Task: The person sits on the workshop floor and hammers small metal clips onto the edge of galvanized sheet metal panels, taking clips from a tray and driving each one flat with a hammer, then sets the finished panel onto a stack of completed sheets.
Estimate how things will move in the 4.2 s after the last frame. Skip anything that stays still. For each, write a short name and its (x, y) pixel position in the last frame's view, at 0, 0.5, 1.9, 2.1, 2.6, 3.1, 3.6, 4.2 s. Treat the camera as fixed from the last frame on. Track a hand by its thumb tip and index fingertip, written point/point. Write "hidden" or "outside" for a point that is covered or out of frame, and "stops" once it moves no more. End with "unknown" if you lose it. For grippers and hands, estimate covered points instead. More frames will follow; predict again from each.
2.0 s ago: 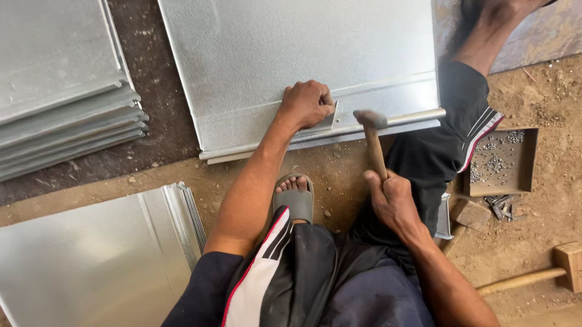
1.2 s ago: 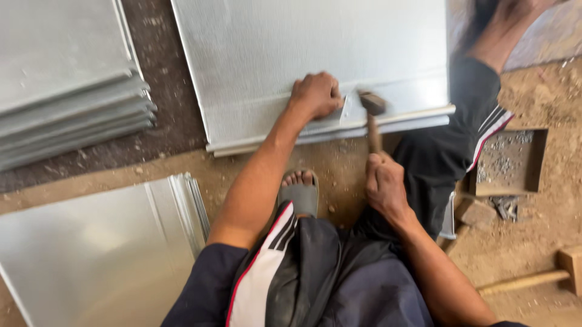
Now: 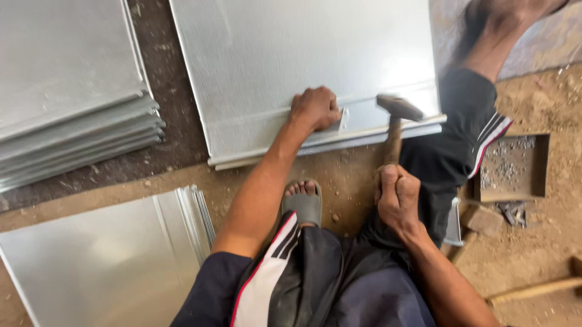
metal hammer with wooden handle: (394, 141) (368, 150) (376, 150) (368, 146) (370, 144) (353, 178) (347, 174) (347, 174)
galvanized sheet panel: (307, 62) (306, 73) (305, 69) (308, 78) (308, 79) (307, 70) (314, 35) outside
small metal handle clip: (334, 124) (330, 129) (326, 133) (330, 131) (330, 129) (337, 126) (371, 97) (371, 97)
left hand: (337, 117)/(333, 114) (333, 122)/(331, 119) (332, 120)/(327, 117) (336, 123)/(329, 122) (335, 122)/(329, 120) (338, 120)/(330, 113) (299, 141)/(310, 104) (337, 133)/(333, 84)
right hand: (388, 164)/(375, 181) (377, 168)/(369, 182) (384, 163)/(368, 186) (368, 162)/(368, 184) (367, 154)/(367, 179) (347, 192)/(354, 206) (395, 119)/(388, 126) (514, 159)/(506, 163)

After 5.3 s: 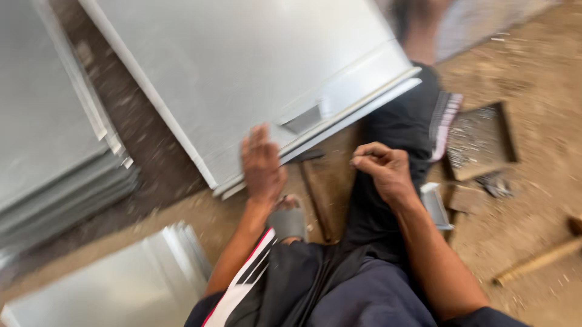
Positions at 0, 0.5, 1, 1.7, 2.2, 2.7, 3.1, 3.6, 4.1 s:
metal hammer with wooden handle: (314, 191) (314, 191) (314, 191) (314, 191) (322, 176) (331, 163) (319, 159) (334, 166) (324, 160)
galvanized sheet panel: (250, 68) (279, 78) (283, 86) (287, 91) (285, 82) (291, 83) (292, 79) (293, 85) (289, 74)
small metal handle clip: (303, 121) (303, 121) (303, 121) (303, 121) (308, 120) (315, 117) (315, 117) (312, 121) (316, 118)
left hand: (273, 156)/(272, 141) (270, 152)/(273, 144) (274, 155)/(277, 146) (292, 161)/(283, 150) (304, 117)/(303, 114) (306, 118)/(308, 113) (305, 118)/(306, 113) (307, 119)/(303, 115) (305, 123)/(302, 113)
right hand: (358, 162)/(358, 156) (312, 154)/(316, 152) (320, 152)/(323, 140) (323, 150)/(323, 148) (325, 182)/(327, 190) (346, 179)/(352, 193) (340, 179)/(350, 194) (350, 184)/(349, 210) (333, 182)/(336, 191)

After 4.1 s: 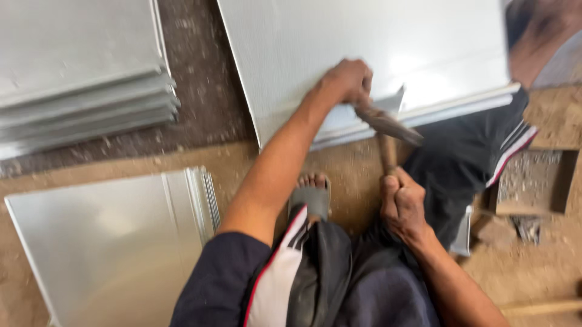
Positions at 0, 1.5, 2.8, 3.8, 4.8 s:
metal hammer with wooden handle: (388, 150) (374, 152) (382, 185) (382, 185) hidden
galvanized sheet panel: (368, 45) (370, 49) (346, 36) (367, 56) (373, 54)
small metal handle clip: (387, 103) (387, 104) (401, 103) stops
left hand: (365, 104)/(366, 92) (368, 105)/(363, 95) (373, 100)/(368, 94) (349, 149)/(343, 125) (338, 138)/(348, 117)
right hand: (387, 175)/(383, 184) (383, 174)/(385, 193) (429, 178)/(441, 167) (553, 189)/(545, 185) (369, 122)/(374, 116)

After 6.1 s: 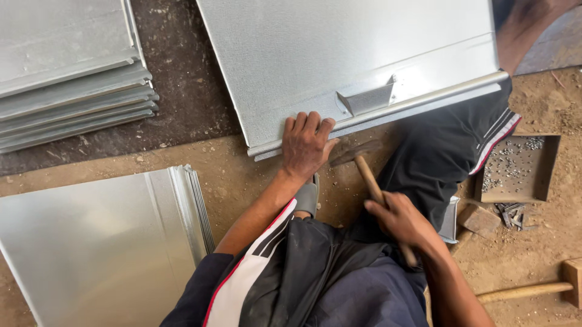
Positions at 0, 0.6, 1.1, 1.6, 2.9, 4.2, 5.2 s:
metal hammer with wooden handle: (368, 177) (367, 134) (363, 132) (384, 141) (418, 187) (369, 135) (346, 163)
galvanized sheet panel: (355, 50) (357, 49) (359, 50) (360, 54) (362, 60) (356, 33) outside
left hand: (337, 141)/(330, 124) (339, 141)/(331, 125) (337, 141)/(330, 125) (338, 140)/(329, 125) (338, 140)/(330, 126) (332, 137)/(327, 121) (258, 80)/(237, 48)
right hand: (365, 203)/(379, 213) (375, 158)/(378, 173) (371, 157)/(374, 173) (393, 159)/(377, 182) (376, 179)/(376, 187) (379, 159)/(380, 185) (340, 177)/(354, 188)

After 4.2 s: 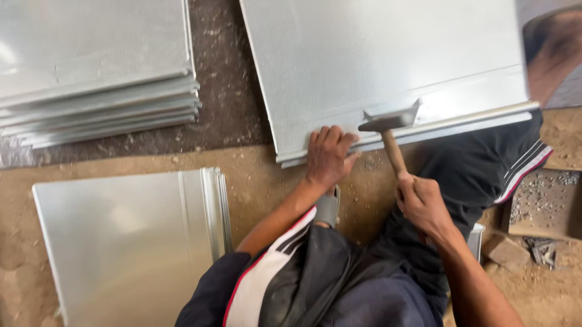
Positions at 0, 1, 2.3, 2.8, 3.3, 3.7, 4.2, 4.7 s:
metal hammer with wooden handle: (394, 153) (368, 181) (377, 191) stops
galvanized sheet panel: (387, 59) (337, 7) (99, 14) stops
galvanized sheet panel: hidden outside hidden hidden hidden hidden (389, 35) (380, 51)
left hand: (357, 153)/(353, 137) (299, 88)/(286, 61) (268, 54)/(256, 46) (405, 76)/(396, 73) (404, 81)/(395, 78) (402, 73)/(394, 56) (313, 158)/(324, 146) (332, 146)/(332, 142)
right hand: (403, 176)/(402, 202) (361, 194)/(374, 206) (428, 136)/(433, 133) unknown

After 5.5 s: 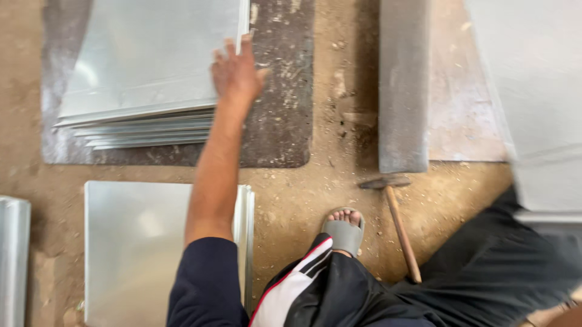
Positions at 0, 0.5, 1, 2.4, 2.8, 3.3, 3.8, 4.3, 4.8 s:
galvanized sheet panel: (155, 55) (155, 55) (160, 42) (219, 65) stops
galvanized sheet panel: (537, 95) (449, 85) (419, 99) (390, 110) (402, 106) (402, 106) (402, 106) (402, 106) (389, 105)
small metal handle clip: hidden hidden hidden hidden outside (504, 308) (508, 184) (388, 161) (390, 157)
left hand: (266, 74)/(246, 38) (261, 110)/(257, 85) (226, 106)/(231, 89) (290, 127)/(287, 131) (329, 123)/(320, 109) (452, 228)/(456, 222) (381, 143)/(382, 135) (380, 155)/(384, 150) (336, 159)/(327, 133)
right hand: (527, 146)/(539, 146) (459, 167)/(475, 178) (383, 192)/(379, 200) (454, 177)/(438, 180) (510, 260)/(503, 261) (531, 317)/(533, 321) (522, 208)/(518, 208) (402, 154)/(397, 152) (429, 162)/(464, 168)

